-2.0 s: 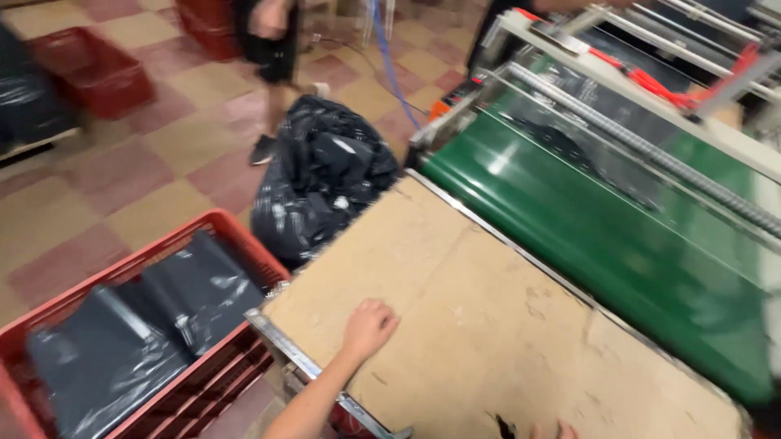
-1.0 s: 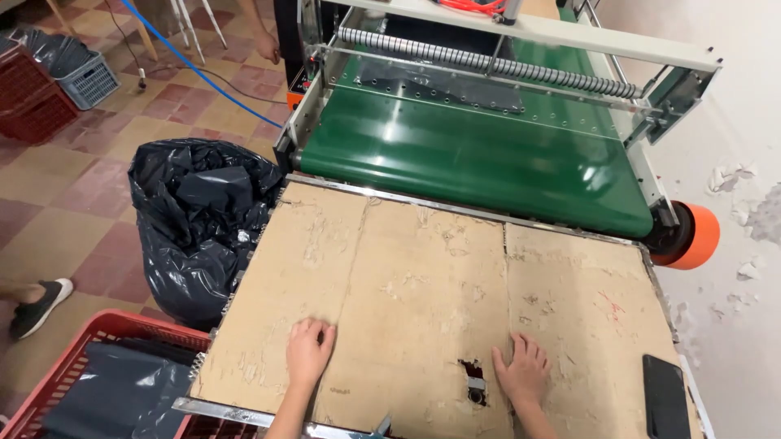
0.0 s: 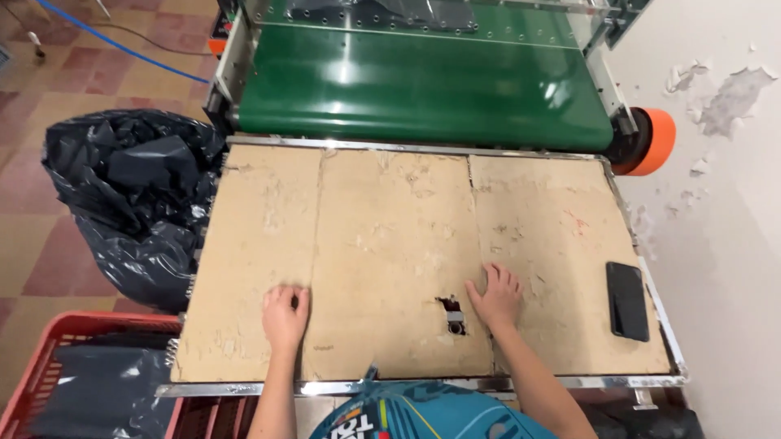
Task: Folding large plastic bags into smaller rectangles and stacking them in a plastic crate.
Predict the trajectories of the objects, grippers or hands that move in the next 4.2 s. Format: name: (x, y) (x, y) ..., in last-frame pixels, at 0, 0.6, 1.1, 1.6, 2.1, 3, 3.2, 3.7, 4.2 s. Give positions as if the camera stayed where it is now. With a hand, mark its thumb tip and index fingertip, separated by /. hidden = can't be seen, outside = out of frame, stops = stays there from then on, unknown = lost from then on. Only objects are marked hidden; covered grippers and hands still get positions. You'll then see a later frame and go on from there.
black plastic bag: (384, 12) (384, 12) (384, 12) (384, 12) (384, 12) (382, 72) (390, 91) (363, 220) (369, 268)
left hand: (304, 290)/(300, 299) (303, 290)/(300, 299) (303, 290)/(299, 296) (303, 291)/(300, 299) (303, 290)/(300, 297) (355, 164)/(360, 171) (349, 161)/(356, 167) (335, 331)/(323, 308) (241, 270)/(219, 260)
right hand: (468, 282)/(486, 267) (469, 284)/(488, 266) (467, 281)/(486, 265) (467, 283)/(483, 267) (467, 281)/(483, 266) (471, 287)/(484, 275) (474, 286)/(488, 274) (493, 252)/(521, 235) (566, 343)/(550, 316)

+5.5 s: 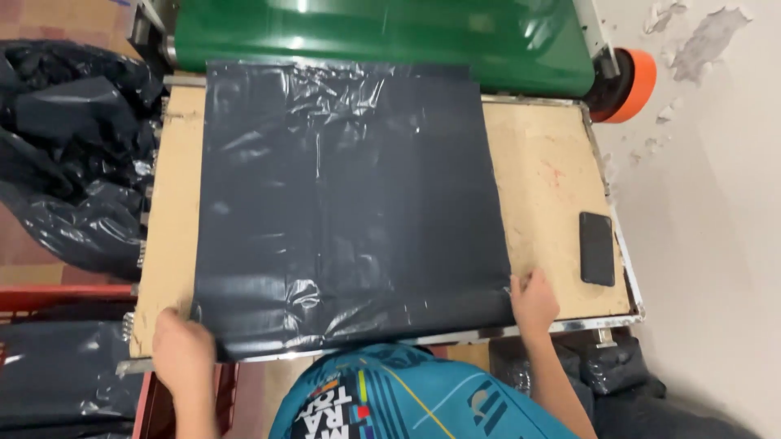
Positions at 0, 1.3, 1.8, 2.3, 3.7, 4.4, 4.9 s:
black plastic bag: (351, 207) (320, 144) (333, 104) (365, 113) (351, 161) (395, 140) (423, 161)
left hand: (195, 319)/(186, 310) (349, 175)/(338, 147) (262, 173)/(251, 175) (265, 163)/(254, 140) (330, 254)/(323, 225) (340, 211)/(325, 176) (273, 285)/(273, 264)
right hand: (506, 276)/(519, 275) (470, 111)/(461, 97) (480, 178)/(475, 176) (443, 166)/(436, 156) (379, 251)/(382, 223) (375, 206)/(385, 174) (356, 266)/(363, 231)

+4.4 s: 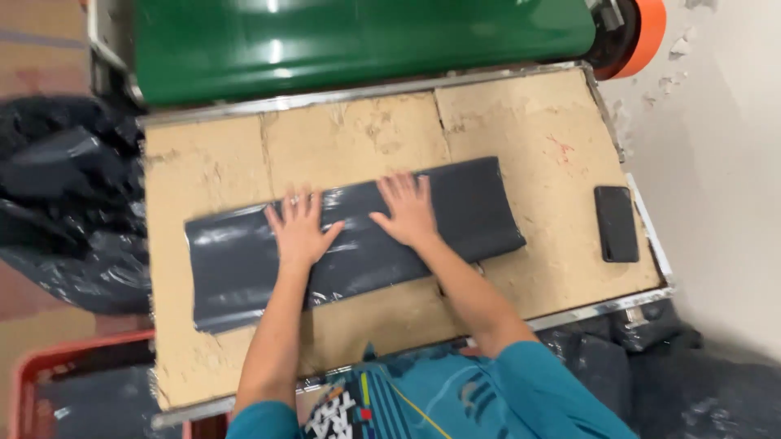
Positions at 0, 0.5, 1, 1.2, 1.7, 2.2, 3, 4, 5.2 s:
black plastic bag: (354, 241) (358, 237) (421, 280) (439, 227) (453, 240) (448, 252) outside outside outside
left hand: (337, 225)/(316, 190) (283, 310)/(280, 290) (374, 262)/(380, 277) (362, 248)/(372, 258) (368, 252)/(357, 263) (413, 198)/(400, 185) outside outside (205, 430)/(188, 417)
right hand: (374, 213)/(379, 177) (362, 281)/(364, 245) (396, 332)/(396, 326) (470, 256)/(443, 261) (450, 304)/(447, 294) (497, 275)/(494, 263) (257, 438)/(234, 413) outside (283, 422)/(261, 401)

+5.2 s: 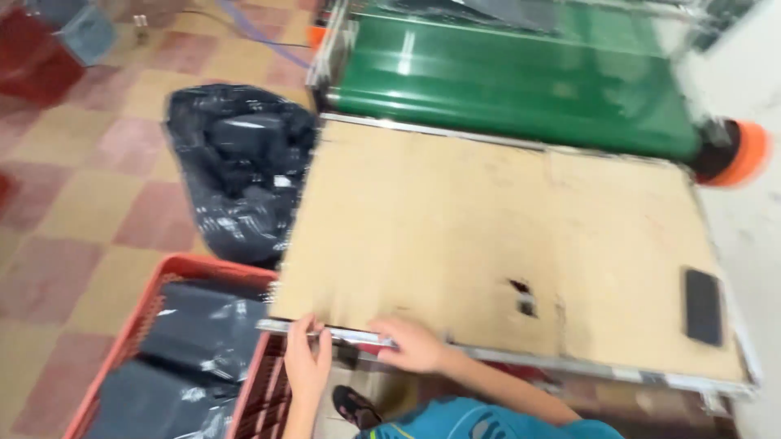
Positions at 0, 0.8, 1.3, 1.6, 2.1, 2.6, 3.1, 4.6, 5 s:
left hand: (326, 335)/(317, 319) (507, 350)/(501, 340) (455, 297)/(451, 290) (428, 242)/(421, 241) (413, 236)/(408, 240) stops
right hand: (382, 356)/(370, 332) (579, 290)/(589, 273) (578, 282)/(588, 273) (556, 253)/(567, 240) stops

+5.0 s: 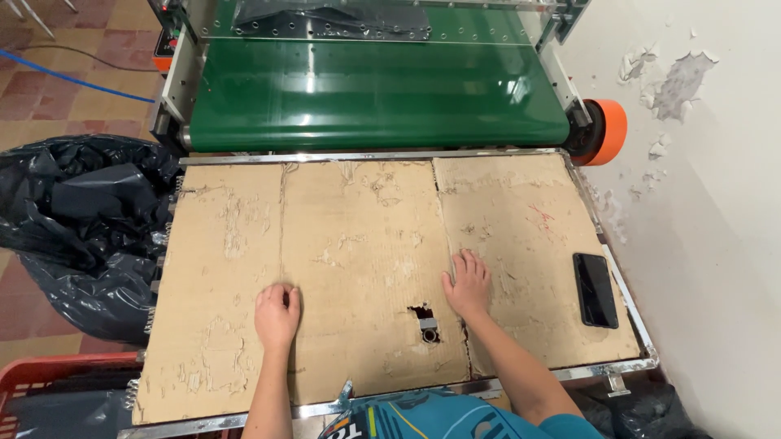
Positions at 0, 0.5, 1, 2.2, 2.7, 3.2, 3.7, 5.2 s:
black plastic bag: (332, 18) (332, 18) (332, 18) (332, 18) (332, 18) (346, 122) (382, 285) (377, 231)
left hand: (295, 289)/(291, 294) (295, 289)/(291, 295) (296, 289)/(291, 295) (337, 218)/(335, 222) (309, 155)/(318, 157) (285, 211)/(289, 202) (170, 350)/(153, 319) (212, 343)/(204, 356)
right hand: (445, 273)/(454, 257) (446, 273)/(455, 258) (446, 273)/(455, 257) (445, 275)/(455, 259) (443, 275)/(455, 257) (457, 254)/(467, 239) (521, 341)/(522, 341) (507, 312)/(518, 305)

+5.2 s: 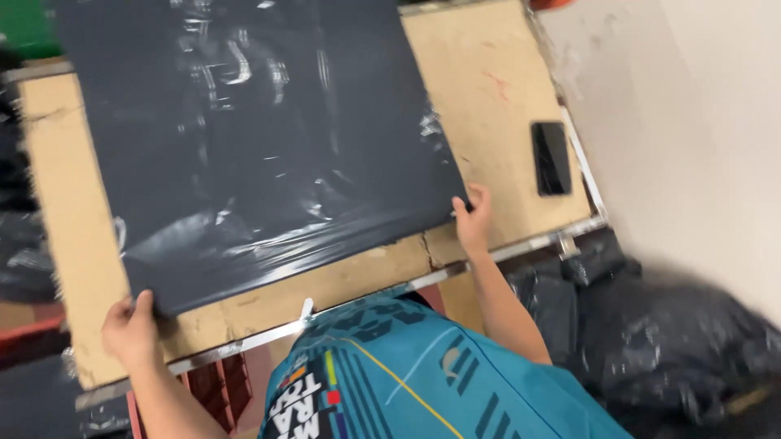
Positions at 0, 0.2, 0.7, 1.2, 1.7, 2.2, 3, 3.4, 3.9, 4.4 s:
black plastic bag: (269, 140) (288, 136) (269, 154) (244, 141) (216, 115) (235, 118) (243, 157) (247, 159) (263, 182) (188, 160)
left hand: (144, 291)/(140, 305) (139, 297)/(136, 308) (159, 333)/(151, 350) (254, 234)/(245, 216) (245, 135)/(226, 103) (213, 123)/(211, 106) (97, 180)/(77, 145) (210, 126)/(190, 97) (139, 148)/(121, 128) (1, 159)/(17, 157)
right hand: (458, 198)/(469, 188) (453, 202)/(469, 190) (470, 235)/(475, 215) (344, 234)/(332, 208) (286, 145)/(280, 111) (357, 14)/(386, 2) (410, 105)/(400, 98) (289, 111)/(281, 91) (380, 82)/(378, 60) (444, 71)/(443, 73)

